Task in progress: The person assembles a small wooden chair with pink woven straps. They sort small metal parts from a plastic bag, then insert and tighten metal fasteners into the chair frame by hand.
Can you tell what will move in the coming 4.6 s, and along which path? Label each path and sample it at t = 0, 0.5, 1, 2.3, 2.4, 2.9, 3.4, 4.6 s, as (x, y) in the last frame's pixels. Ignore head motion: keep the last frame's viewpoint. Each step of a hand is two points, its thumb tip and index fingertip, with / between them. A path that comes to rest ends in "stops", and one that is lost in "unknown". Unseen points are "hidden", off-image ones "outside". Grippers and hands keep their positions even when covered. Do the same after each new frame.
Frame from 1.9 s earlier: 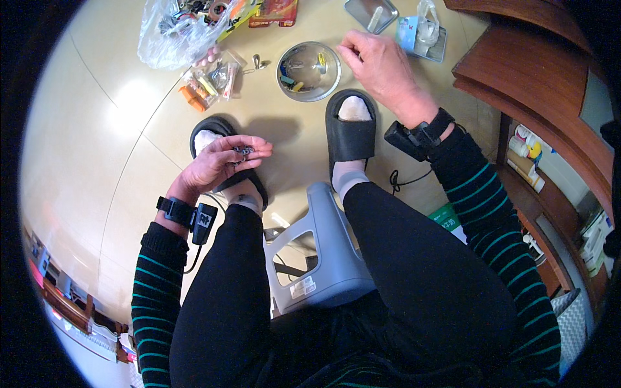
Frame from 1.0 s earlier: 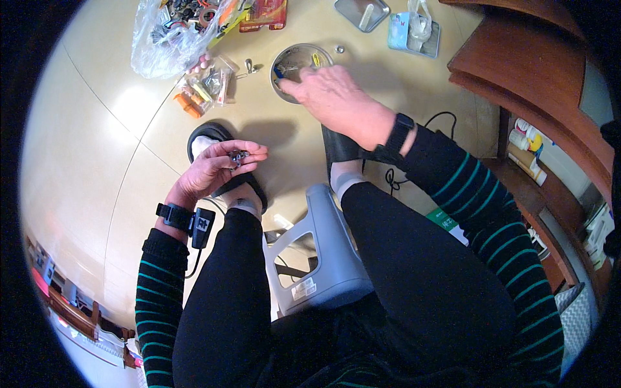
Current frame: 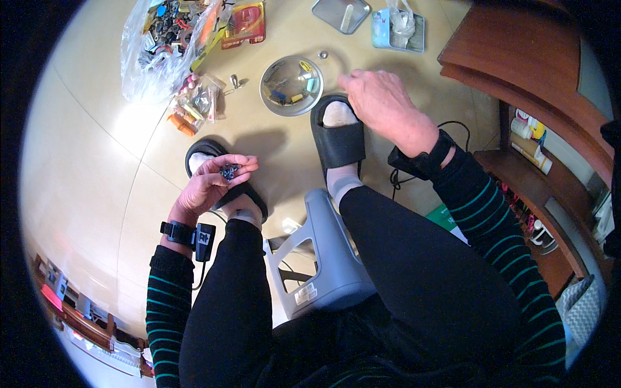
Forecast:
handful of metal nuts: (229, 171) (231, 173) (217, 163) outside outside outside (133, 366) (114, 359)
white rolling stool with clear backrest: hidden (546, 234) (546, 234) (546, 234) (546, 234) (546, 234) (546, 234) (539, 203)
wooden cabinet door with frosted glass: hidden hidden hidden (540, 182) (540, 182) (540, 182) (559, 194) (606, 220)
left hand: (226, 186)/(248, 160) (230, 164)/(246, 156) (185, 136)/(232, 137) unknown
right hand: (353, 88)/(353, 88) (361, 101)/(362, 102) (369, 107)/(369, 109) (455, 225)/(454, 220) (472, 214)/(470, 208) (566, 245)/(567, 237) (566, 228)/(567, 221) (535, 212)/(537, 205)

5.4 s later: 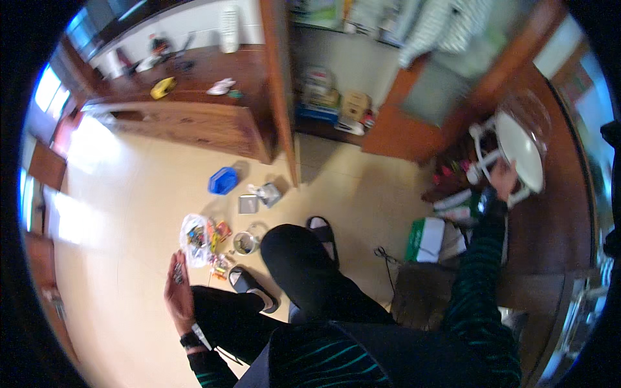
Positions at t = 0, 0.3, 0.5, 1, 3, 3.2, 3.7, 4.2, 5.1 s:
handful of metal nuts: (179, 275) (175, 281) (174, 285) (171, 296) (175, 292) (176, 290) hidden hidden (166, 274)
white rolling stool with clear backrest: (511, 155) (488, 153) (452, 161) (371, 195) (364, 183) stops
right hand: (511, 159)/(505, 153) (497, 171)/(491, 164) (466, 184)/(460, 177) (390, 209)/(386, 203) (214, 140)/(214, 135) (192, 108)/(192, 99) (185, 77)/(189, 66) (192, 74)/(197, 65) (184, 126)/(189, 112)

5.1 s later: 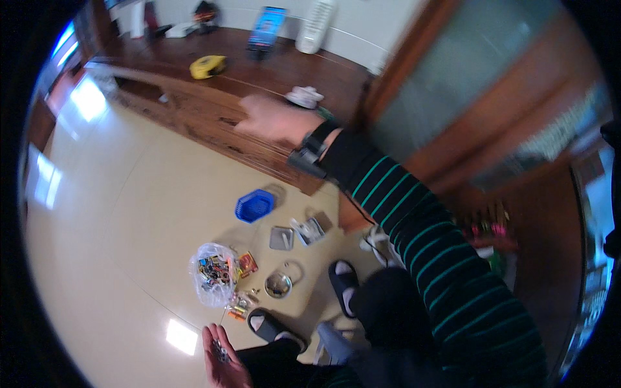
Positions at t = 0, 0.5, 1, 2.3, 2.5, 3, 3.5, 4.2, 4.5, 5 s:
handful of metal nuts: (220, 352) (201, 345) (187, 353) hidden hidden hidden (208, 291) hidden hidden hidden
wooden folding stool with pink straps: (488, 227) (488, 227) (488, 227) (504, 222) (513, 220) (538, 222) (536, 222) (514, 270) (490, 300) outside
left hand: (200, 350)/(202, 325) (192, 344)/(190, 318) (185, 349)/(179, 325) (189, 342)/(195, 324) (173, 330)/(185, 308) (192, 309)/(180, 280) (203, 283)/(201, 256) (202, 288)/(202, 267) (191, 296)/(193, 281) (152, 368)/(149, 366)
right hand: (244, 135)/(250, 115) (415, 266)/(407, 260) (485, 240)/(478, 240) (497, 225)/(498, 223) (511, 222)/(506, 227) (546, 227)/(544, 244) (562, 220)/(560, 219) (551, 290)/(553, 275) (537, 325)/(545, 295) outside

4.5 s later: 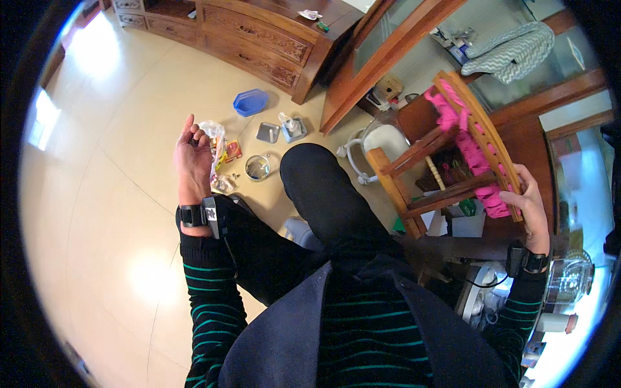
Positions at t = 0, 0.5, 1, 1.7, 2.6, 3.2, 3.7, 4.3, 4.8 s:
wooden folding stool with pink straps: (446, 160) (311, 139) (239, 240) (236, 216) (242, 214) (247, 214) (246, 215) (241, 211) (241, 211)
left hand: (187, 124)/(193, 114) (122, 189)/(121, 182) (116, 346)/(112, 337) (166, 232)/(165, 212) (197, 267)/(221, 219) (194, 271)/(214, 221) unknown
right hand: (503, 195)/(505, 170) (421, 176)/(413, 106) (289, 253)/(270, 248) (334, 275)/(312, 271) (276, 178)/(274, 174) (279, 173)/(276, 171) (278, 179)/(275, 171) (281, 189)/(274, 182) (257, 251)/(252, 250)

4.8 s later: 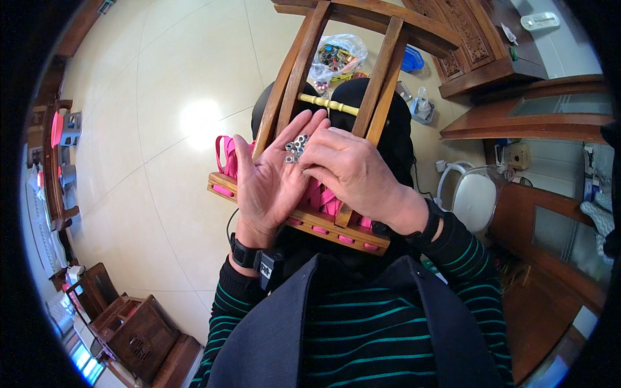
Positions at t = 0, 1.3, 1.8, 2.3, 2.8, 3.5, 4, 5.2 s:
handful of metal nuts: (296, 148) (284, 147) (284, 148) (284, 149) hidden hidden (281, 150) (279, 156)
single metal nut: hidden (385, 121) (384, 123) (407, 135) (431, 148) (381, 125) hidden hidden
left hand: (233, 131)/(309, 114) (228, 131)/(291, 111) unknown
right hand: (311, 166)/(306, 161) (388, 131)/(392, 121) (384, 131)/(392, 125) (418, 120)/(403, 118) (434, 157)/(414, 123) (383, 129)/(388, 128) (425, 112)/(421, 107) (520, 71)/(518, 69)

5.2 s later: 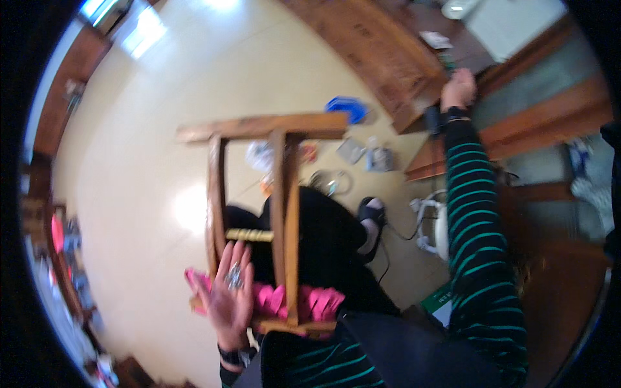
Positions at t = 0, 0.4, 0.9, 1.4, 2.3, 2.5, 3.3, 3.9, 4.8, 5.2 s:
handful of metal nuts: (234, 276) (237, 273) (237, 275) (234, 278) hidden hidden hidden hidden hidden (191, 321)
wooden folding stool with pink straps: (260, 233) (260, 233) (260, 233) (257, 241) (244, 250) (228, 265) (169, 304) (115, 276) (159, 283) (154, 292)
left hand: (189, 270)/(229, 244) (191, 267)/(233, 240) (191, 271)/(232, 240) (213, 275)/(226, 240) (158, 305)/(170, 319) (154, 315)/(171, 332) (183, 269)/(187, 256) (130, 309)/(126, 294) (178, 327)/(181, 327) (176, 321)/(178, 305)
right hand: (460, 73)/(458, 70) (457, 72)/(471, 76) (350, 234)/(343, 216) (303, 326)/(283, 310) (294, 317)/(273, 306) (290, 321)/(272, 311) (253, 301)/(214, 276) (130, 262)/(127, 240) (178, 283)/(182, 273) (179, 270)/(184, 264)

